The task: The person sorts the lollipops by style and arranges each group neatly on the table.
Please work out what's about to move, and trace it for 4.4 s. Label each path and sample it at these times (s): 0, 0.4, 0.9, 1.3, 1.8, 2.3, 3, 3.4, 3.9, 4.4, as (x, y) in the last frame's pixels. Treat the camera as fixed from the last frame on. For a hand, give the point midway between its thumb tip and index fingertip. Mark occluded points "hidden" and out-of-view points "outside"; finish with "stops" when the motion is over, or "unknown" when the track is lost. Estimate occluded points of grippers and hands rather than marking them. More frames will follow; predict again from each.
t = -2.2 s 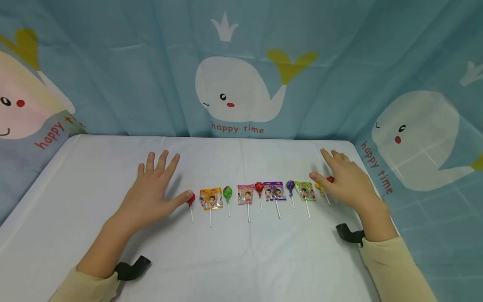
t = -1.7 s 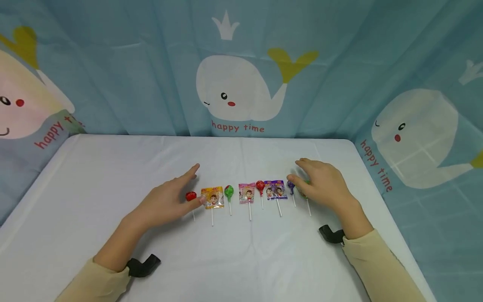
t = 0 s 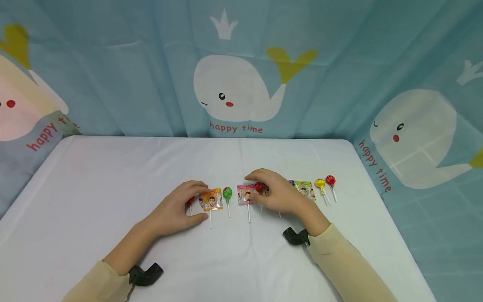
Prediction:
flat lollipop in orange wrapper: (211, 200) (211, 200) (211, 200) (211, 200) (209, 198) (205, 183) (201, 168) stops
left hand: (203, 205) (204, 205) (205, 206) (204, 205) (204, 203) (198, 187) (194, 170) (195, 172) (196, 175) (197, 180)

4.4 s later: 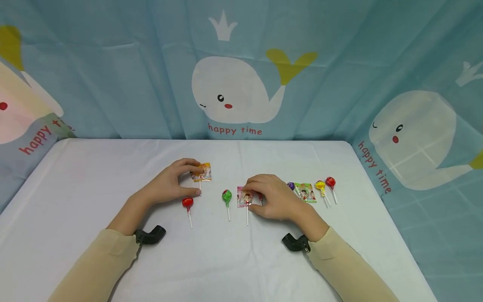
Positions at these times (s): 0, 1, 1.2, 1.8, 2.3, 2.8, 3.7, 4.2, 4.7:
flat lollipop in pink wrapper: (246, 198) (246, 198) (245, 196) (246, 196) (246, 195) (246, 194) (243, 181) (243, 177) (238, 173)
right hand: (242, 200) (241, 199) (241, 199) (240, 199) (240, 199) (240, 197) (240, 184) (239, 180) (234, 175)

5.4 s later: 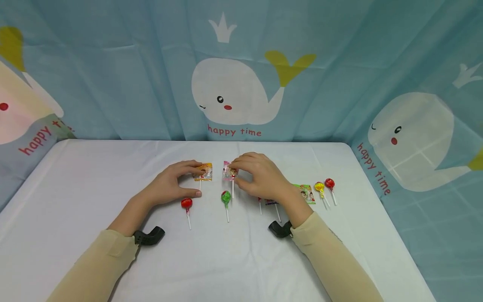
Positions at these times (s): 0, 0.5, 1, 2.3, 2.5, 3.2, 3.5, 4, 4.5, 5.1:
flat lollipop in pink wrapper: (232, 172) (229, 171) (223, 170) (214, 172) stops
right hand: (228, 174) (224, 172) (218, 171) (210, 173) stops

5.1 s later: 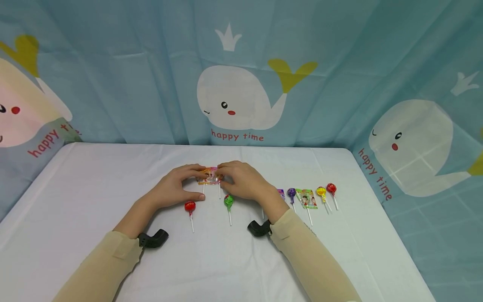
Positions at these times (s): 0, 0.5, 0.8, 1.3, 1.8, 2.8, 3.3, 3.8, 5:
right hand: (212, 179) (212, 178) (211, 179) (213, 179) (219, 177) (227, 182) (226, 184) (236, 187) (263, 196)

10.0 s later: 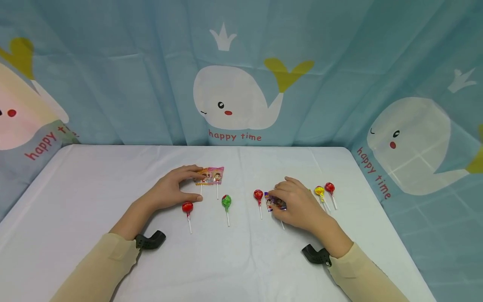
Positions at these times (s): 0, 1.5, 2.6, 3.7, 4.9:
flat lollipop in purple wrapper: (275, 202) (276, 195) (276, 189) (269, 181) (258, 175)
right hand: (266, 202) (267, 195) (267, 188) (260, 181) (249, 174)

